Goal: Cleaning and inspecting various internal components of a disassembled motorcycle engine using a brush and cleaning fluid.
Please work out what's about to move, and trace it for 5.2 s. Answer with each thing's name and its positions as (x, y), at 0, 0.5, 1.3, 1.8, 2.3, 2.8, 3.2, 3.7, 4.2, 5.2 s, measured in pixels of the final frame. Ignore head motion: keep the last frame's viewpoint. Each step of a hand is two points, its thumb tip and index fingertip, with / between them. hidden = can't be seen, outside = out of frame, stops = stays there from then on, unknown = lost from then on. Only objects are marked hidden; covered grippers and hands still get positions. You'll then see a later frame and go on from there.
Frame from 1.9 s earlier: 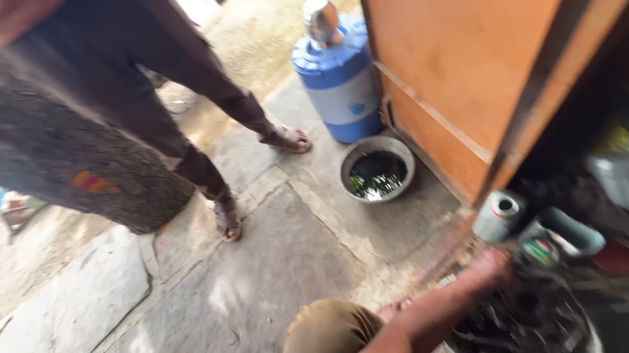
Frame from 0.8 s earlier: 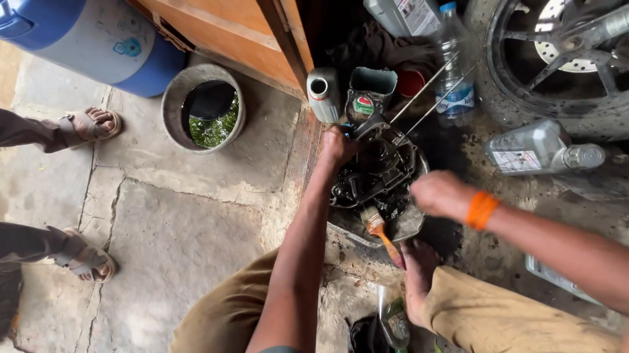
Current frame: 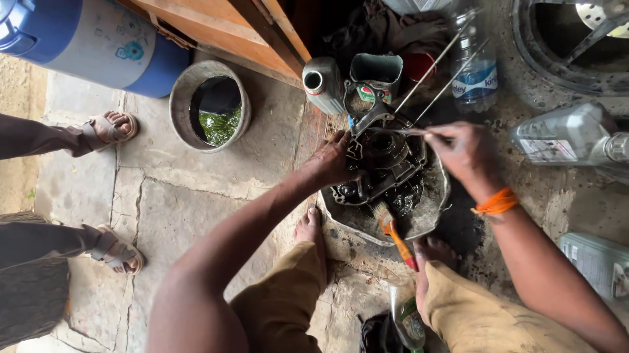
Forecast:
metal engine crankcase half with long studs: (379, 159) (376, 162) (378, 159) (380, 158) (379, 159) (380, 159) (378, 160) (375, 160) (382, 161) (385, 144)
thin blue toothbrush: (405, 131) (395, 137) (416, 129) (432, 125) (422, 116) (418, 135) (406, 146) (390, 161) (406, 153) (407, 139)
left hand: (354, 181)/(347, 128) (353, 173)/(348, 128) (354, 171)/(353, 128) (353, 173)/(352, 128) (352, 173)/(352, 128) (355, 169)/(353, 125) (355, 169)/(356, 126) (352, 173)/(353, 130) (354, 173)/(356, 130) (361, 135)/(344, 125)
right hand: (435, 134)/(440, 129) (426, 130)/(434, 126) (423, 132)/(435, 129) (436, 132)/(450, 129) (438, 97)/(452, 92) (446, 110)/(452, 100) (412, 117)/(415, 122) (411, 153)/(418, 155) (424, 141)/(432, 140) (423, 150)/(427, 148)

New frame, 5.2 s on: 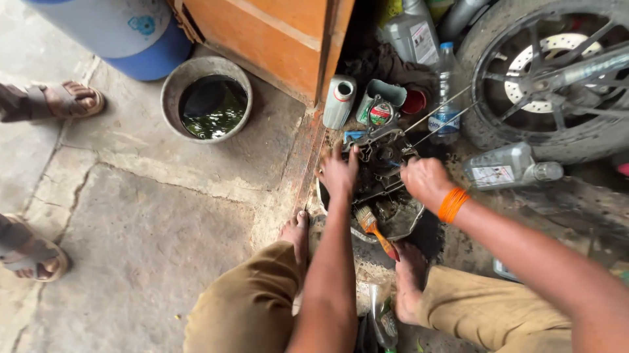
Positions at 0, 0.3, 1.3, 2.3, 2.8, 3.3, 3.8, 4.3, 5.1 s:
metal engine crankcase half with long studs: (378, 165) (384, 161) (390, 169) (391, 165) (388, 165) (394, 180) (385, 160) (388, 155) (388, 156)
thin blue toothbrush: (395, 164) (401, 165) (420, 168) (412, 166) (405, 173) (427, 188) (413, 148) (416, 150) (414, 159)
left hand: (361, 154)/(344, 145) (367, 163)/(342, 144) (372, 172)/(351, 151) (371, 175)/(355, 150) (372, 175)/(354, 151) (386, 155)/(353, 143) (382, 164)/(350, 151) (383, 167)/(356, 150) (391, 169)/(369, 151)
right hand: (408, 173)/(409, 173) (392, 179)/(394, 177) (411, 179)/(411, 176) (404, 185)/(405, 187) (403, 197)/(403, 194) (433, 191)/(432, 187) (418, 175)/(418, 167) (413, 176)/(413, 166) (411, 170)/(412, 165)

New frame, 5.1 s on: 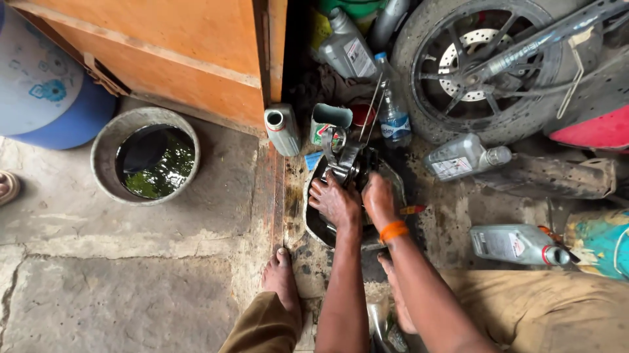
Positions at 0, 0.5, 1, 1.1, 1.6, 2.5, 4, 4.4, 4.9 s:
metal engine crankcase half with long studs: (346, 172) (346, 170) (353, 191) (354, 194) (359, 197) (344, 200) (338, 191) stops
thin blue toothbrush: (369, 167) (354, 166) (380, 160) (403, 195) (361, 235) (389, 223) (376, 236) (361, 240) (360, 233)
dented metal wash pan: (354, 201) (354, 201) (354, 201) (354, 201) (354, 201) (327, 198) (312, 187) stops
left hand: (352, 183)/(326, 171) (346, 187)/(318, 174) (342, 189)/(322, 165) (340, 189)/(326, 160) (343, 189)/(350, 161) (353, 229)/(351, 233) (341, 221)/(357, 222) (350, 212)/(363, 214) (348, 215)/(367, 214)
right hand: (369, 178)/(368, 172) (361, 170)/(359, 164) (388, 176)/(385, 176) (408, 190)/(409, 201) (378, 235)/(374, 233) (402, 225)/(399, 219) (396, 240)/(386, 234) (382, 247)/(375, 241) (381, 245)/(378, 239)

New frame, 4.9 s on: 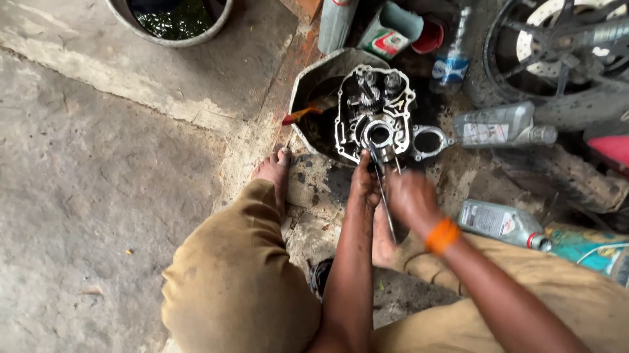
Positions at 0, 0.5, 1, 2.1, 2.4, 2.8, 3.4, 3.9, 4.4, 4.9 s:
thin blue toothbrush: (378, 165) (377, 160) (381, 168) (387, 170) (379, 167) (379, 173) (372, 152) (370, 143) (373, 150) (382, 147)
left hand: (364, 150)/(382, 158) (359, 151)/(387, 162) (361, 151)/(392, 155) (372, 155)/(397, 155) (372, 153)/(397, 153) (368, 150)/(393, 157) (365, 150)/(390, 154) (365, 154)/(389, 160) (372, 154)/(396, 161) (376, 154)/(393, 156)
right hand: (396, 183)/(393, 177) (394, 181)/(389, 177) (397, 188)/(399, 193) (404, 190)/(401, 188) (403, 189)/(405, 187) (395, 186)/(391, 186) (393, 163)/(395, 163) (378, 156)/(385, 157) (383, 159)/(386, 158) (378, 154)/(384, 150)

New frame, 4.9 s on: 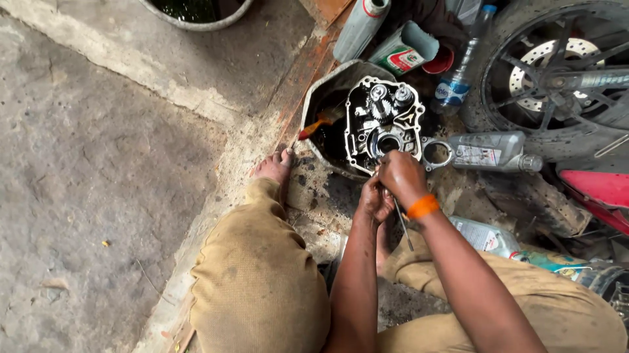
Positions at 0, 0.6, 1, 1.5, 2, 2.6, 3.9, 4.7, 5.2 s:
metal engine crankcase half with long studs: (383, 125) (385, 126) (387, 126) (394, 126) (387, 123) (386, 128) (390, 119) (394, 112) (390, 117)
thin blue toothbrush: (392, 160) (406, 159) (408, 161) (411, 164) (403, 172) (396, 180) (392, 159) (392, 166) (392, 169)
left hand: (378, 166)/(394, 171) (383, 165)/(402, 168) (385, 169)/(402, 172) (389, 166)/(405, 180) (387, 162)/(405, 162) (381, 167)/(400, 173) (361, 165)/(393, 182) (376, 166)/(417, 173) (367, 163)/(409, 166)
right hand: (386, 166)/(392, 164) (396, 189)/(401, 193) (397, 191)/(400, 189) (417, 185)/(407, 192) (411, 195)/(411, 197) (404, 185)/(402, 185) (402, 162)/(399, 165) (389, 169)/(395, 168) (397, 171)/(405, 168)

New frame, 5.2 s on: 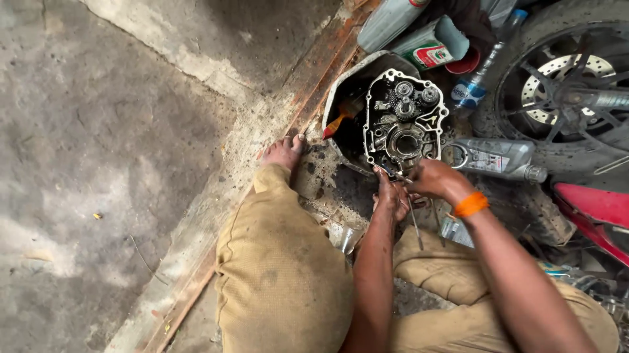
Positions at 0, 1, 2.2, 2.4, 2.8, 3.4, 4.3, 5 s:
metal engine crankcase half with long studs: (404, 124) (403, 129) (408, 128) (412, 131) (414, 131) (411, 131) (417, 129) (416, 127)
thin blue toothbrush: (403, 178) hidden hidden (435, 185) (443, 175) (454, 161) (439, 141) (445, 155)
left hand: (376, 168)/(417, 176) (365, 167)/(399, 183) (304, 140)/(290, 142) stops
right hand: (409, 182)/(417, 179) (400, 174)/(400, 168) (398, 174)/(397, 173) (443, 198)/(441, 191) (451, 183)/(457, 187) (457, 181)/(455, 171) (449, 167)/(442, 157) (451, 172)/(441, 163)

